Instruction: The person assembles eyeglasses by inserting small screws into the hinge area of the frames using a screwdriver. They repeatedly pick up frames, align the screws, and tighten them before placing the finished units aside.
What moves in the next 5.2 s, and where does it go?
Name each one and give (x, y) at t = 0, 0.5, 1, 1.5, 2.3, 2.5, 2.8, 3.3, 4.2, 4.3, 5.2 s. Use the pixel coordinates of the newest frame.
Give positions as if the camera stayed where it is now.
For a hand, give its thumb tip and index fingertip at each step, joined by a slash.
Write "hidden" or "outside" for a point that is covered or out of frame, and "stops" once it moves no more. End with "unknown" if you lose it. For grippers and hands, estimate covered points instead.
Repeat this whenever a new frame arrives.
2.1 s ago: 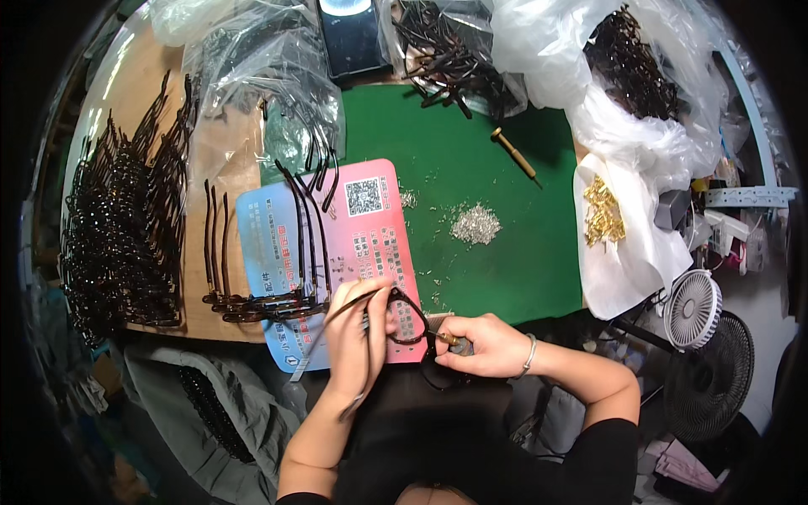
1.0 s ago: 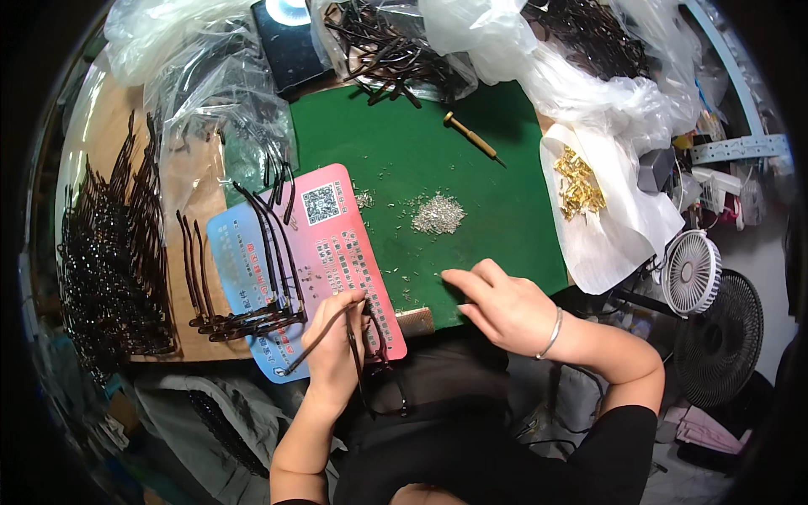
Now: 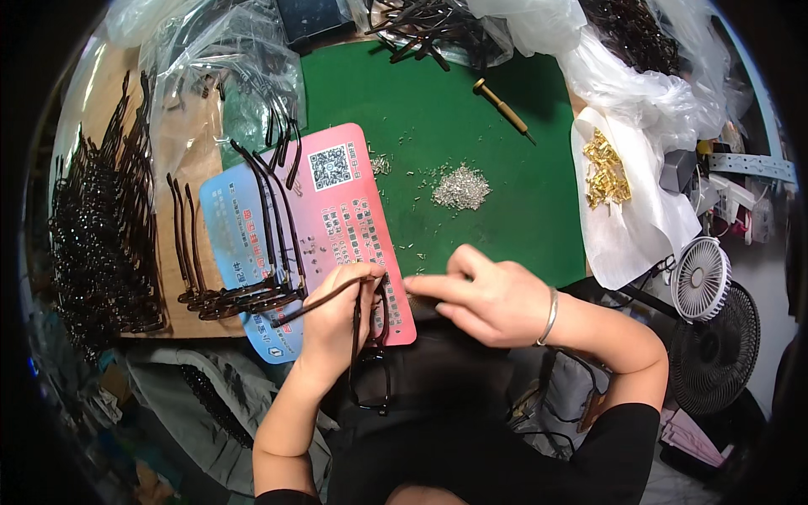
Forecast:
dark eyeglass frame: (379, 347) (382, 345) (386, 343) (395, 336) (362, 266) (365, 265) (367, 258) (359, 253) (358, 256) (358, 255) (366, 250)
gray and brass electric screwdriver: (429, 300) (425, 276) (427, 274) (437, 273) (455, 256) (452, 259) (443, 263) (431, 258) (440, 257) (439, 256) (441, 307)
brown temple arm: (323, 299) (320, 293) (316, 287) (320, 312) (316, 215) (318, 221) (327, 217) (275, 196) (266, 203) stops
brown temple arm with white lettering: (356, 336) (358, 341) (363, 341) (358, 328) (283, 388) (374, 386) (389, 396) (350, 367) (356, 393) (383, 391) (360, 393)
left hand: (370, 277)/(376, 269) (374, 277)/(376, 271) (370, 272)/(371, 267) (365, 264)/(364, 255) (369, 333)/(366, 322) (392, 351)/(392, 340) (390, 338)/(391, 328) (393, 322)/(385, 316) (396, 326)/(389, 320) (397, 325)/(392, 318) (386, 319)/(384, 317)
right hand: (446, 305)/(415, 276) (424, 308)/(393, 283) (433, 295)/(401, 273) (430, 297)/(407, 267) (447, 274)/(422, 245) (444, 274)/(418, 247) (441, 282)/(413, 250) (434, 276)/(408, 242) (439, 277)/(411, 243) (439, 276)/(410, 241) (439, 328)/(401, 313)

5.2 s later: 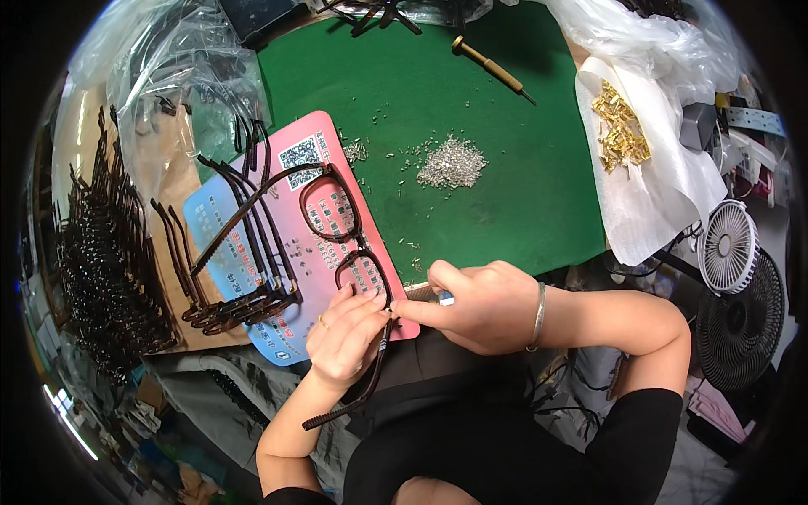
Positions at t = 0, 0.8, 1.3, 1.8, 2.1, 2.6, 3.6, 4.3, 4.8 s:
dark eyeglass frame: (353, 245) (358, 237) (242, 486) (284, 308) (283, 309) (277, 314) stops
gray and brass electric screwdriver: (443, 297) (409, 302) (473, 259) (479, 255) (475, 256) (484, 249) (606, 109) (471, 290) (459, 281)
brown temple arm: (245, 208) (279, 177) (163, 402) hidden hidden hidden hidden hidden hidden
brown temple arm with white lettering: (365, 393) (370, 376) (278, 482) hidden hidden hidden hidden hidden hidden
brown temple arm with white lettering: hidden hidden hidden hidden hidden hidden (357, 303) (427, 330) (431, 335)
left hand: (388, 313)/(383, 312) (389, 310)/(382, 314) (236, 480)/(219, 476) (316, 292)/(261, 266) (311, 297)/(251, 265) (222, 80)/(202, 70) (351, 313)/(357, 268) (423, 336)/(439, 305) (428, 340)/(445, 310)
right hand: (443, 319)/(399, 308) (433, 311)/(398, 287) (472, 282)/(454, 252) (471, 271)/(461, 247) (465, 266)/(455, 243) (472, 268)/(462, 243) (602, 121)/(603, 113) (432, 313)/(439, 296) (427, 329)/(435, 284)

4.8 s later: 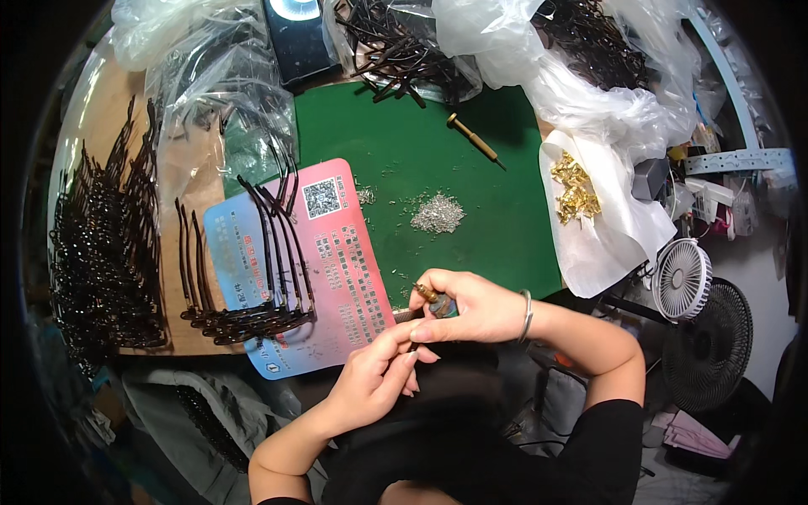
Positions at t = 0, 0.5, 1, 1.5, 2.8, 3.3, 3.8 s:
gray and brass electric screwdriver: (439, 303) (462, 271) (457, 271) (408, 309) (391, 308) (443, 275) (469, 273)
brown temple arm with white lettering: (414, 348) (379, 304) (364, 310) (370, 301) (369, 295) (353, 199) (342, 111)
left hand: (412, 352)/(426, 328) (376, 310)/(382, 286) (366, 317)/(369, 294) (373, 304)/(372, 283) (373, 298)/(371, 277) (407, 293)/(410, 284) (429, 105)/(439, 100)
right hand: (414, 336)/(419, 308) (447, 286)/(432, 257) (446, 283)/(431, 255) (421, 317)/(402, 289) (399, 317)/(384, 292) (445, 283)/(439, 252) (456, 285)/(450, 262)

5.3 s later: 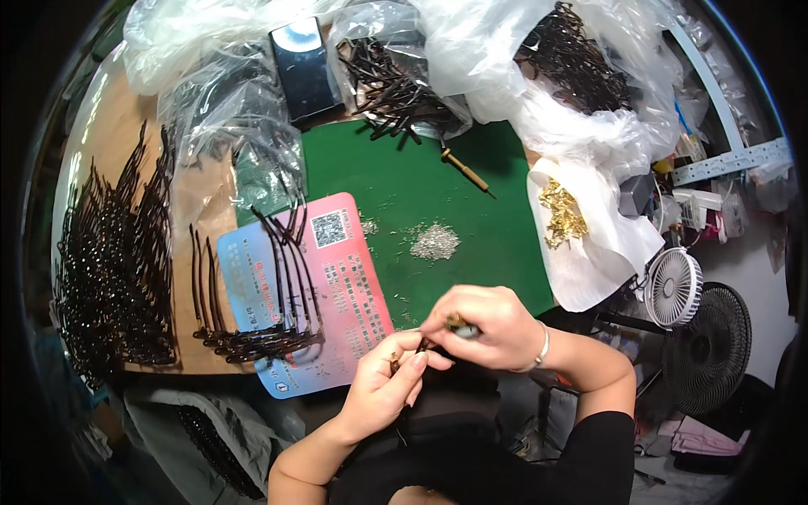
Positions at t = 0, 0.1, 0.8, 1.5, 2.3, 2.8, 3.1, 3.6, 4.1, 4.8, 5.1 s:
gray and brass electric screwdriver: (463, 328) (461, 315) (441, 306) (469, 284) (465, 280) (398, 335) (399, 334) (394, 329) (410, 337) (480, 228) (502, 191)
dark eyeglass frame: hidden hidden hidden hidden hidden hidden hidden hidden hidden (522, 73) (513, 87)
brown temple arm with white lettering: (395, 366) (385, 369) (386, 362) (369, 348) (360, 352) (372, 350) (374, 350) (374, 345) (366, 361) (354, 388) (337, 386)
brown temple arm: (420, 350) (412, 349) (413, 348) (377, 327) (369, 330) (372, 326) (371, 326) (371, 322) (364, 333) (353, 350) (348, 357)
left hand: (417, 353)/(430, 337) (412, 352)/(427, 337) (411, 352)/(423, 347) (376, 335)/(380, 312) (369, 335)/(371, 315) (373, 338)/(369, 310) (373, 337)/(369, 306) (372, 336)/(369, 305) (358, 328)/(355, 297) (364, 376)/(373, 303) (365, 341)/(368, 320)
right hand: (442, 334)/(438, 323) (429, 328)/(427, 318) (412, 328)/(407, 323) (452, 302)/(441, 274) (451, 295)/(438, 266) (405, 345)/(387, 322) (403, 344)/(388, 323) (394, 336)/(382, 321) (425, 347)/(403, 316) (521, 101)/(523, 100) (532, 116)/(529, 114)

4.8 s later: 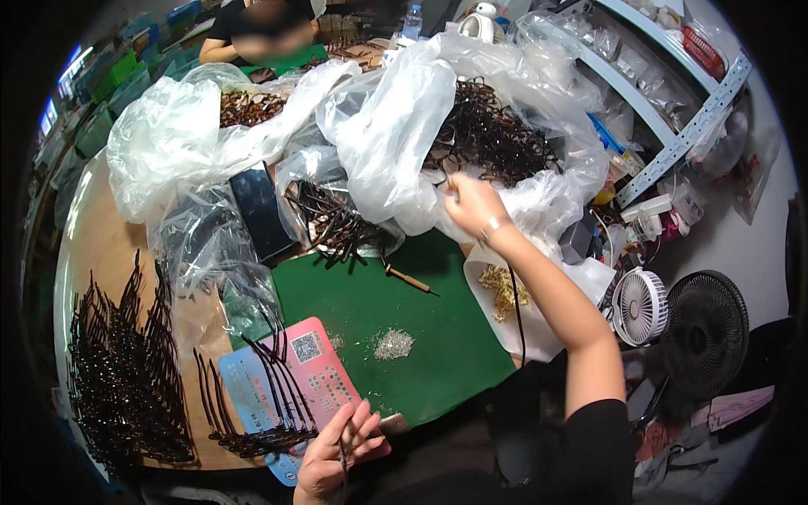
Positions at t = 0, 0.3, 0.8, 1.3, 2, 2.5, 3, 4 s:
gray and brass electric screwdriver: (432, 322) (447, 284) (466, 232) (422, 425) (419, 423) (418, 405) (416, 387) (394, 404)
dark eyeglass frame: (444, 169) (441, 183) (469, 210) (387, 433) (390, 434) (384, 439) (381, 454) (372, 458)
brown temple arm with white lettering: (345, 467) (334, 469) (383, 448) (371, 448) (375, 431) (377, 432) (390, 445) (379, 447)
brown temple arm: (343, 439) (340, 445) (336, 413) (296, 437) (309, 429) (319, 429) (346, 458) (314, 432)
left hand: (351, 457)/(350, 400) (350, 431)/(352, 414) (354, 410)/(348, 410) (337, 412)/(333, 408) (346, 406)/(344, 402) (347, 408)/(348, 400) (346, 419)/(353, 408) (345, 427)/(352, 408)
right hand: (448, 197)/(451, 194) (463, 205)/(461, 203) (468, 242)/(473, 232) (407, 440)/(402, 438) (411, 437)/(404, 426) (411, 422)/(392, 394) (413, 404)/(391, 386) (391, 423)/(369, 413)

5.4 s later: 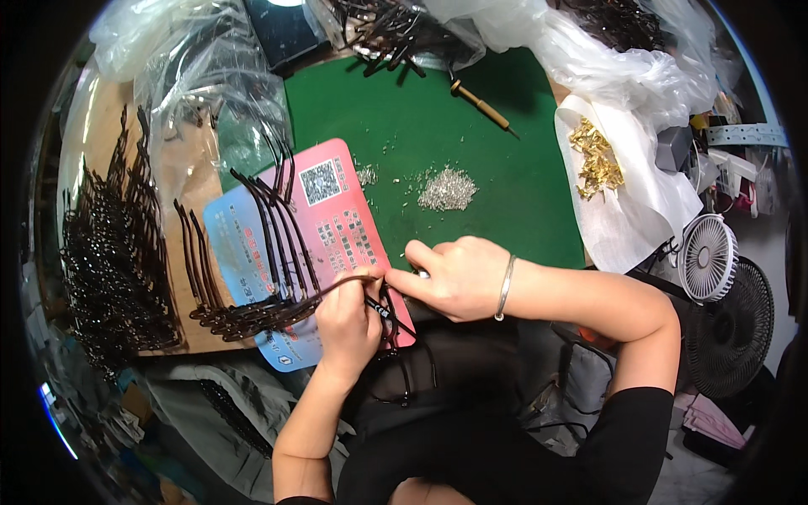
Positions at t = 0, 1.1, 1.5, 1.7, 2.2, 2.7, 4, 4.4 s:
gray and brass electric screwdriver: (423, 274) (463, 260) (458, 259) (459, 260) (458, 258) (460, 258) (414, 316) (417, 308)
dark eyeglass frame: (396, 345) (370, 283) (369, 260) (361, 259) (354, 262) (357, 262) (360, 259) (363, 259)
brown temple arm with white lettering: (407, 330) (386, 392) (377, 395) (355, 408) (345, 378) (340, 386) (368, 389) (370, 386)
brown temple arm: (318, 297) (351, 273) (293, 201) (269, 201) (263, 209) (260, 213) (269, 202) (286, 202)
left hand: (353, 291)/(370, 271) (400, 352)/(392, 345) (408, 346)/(396, 334) (407, 340)/(393, 329) (401, 328)/(390, 321) (403, 331)/(391, 326) (392, 323)/(383, 322) (396, 323)/(383, 324)
right hand: (428, 293)/(403, 276) (455, 279)/(429, 250) (452, 275)/(418, 251) (453, 276)/(420, 250) (450, 279)/(420, 254) (451, 282)/(423, 255) (433, 321)/(398, 309) (427, 320)/(400, 304)

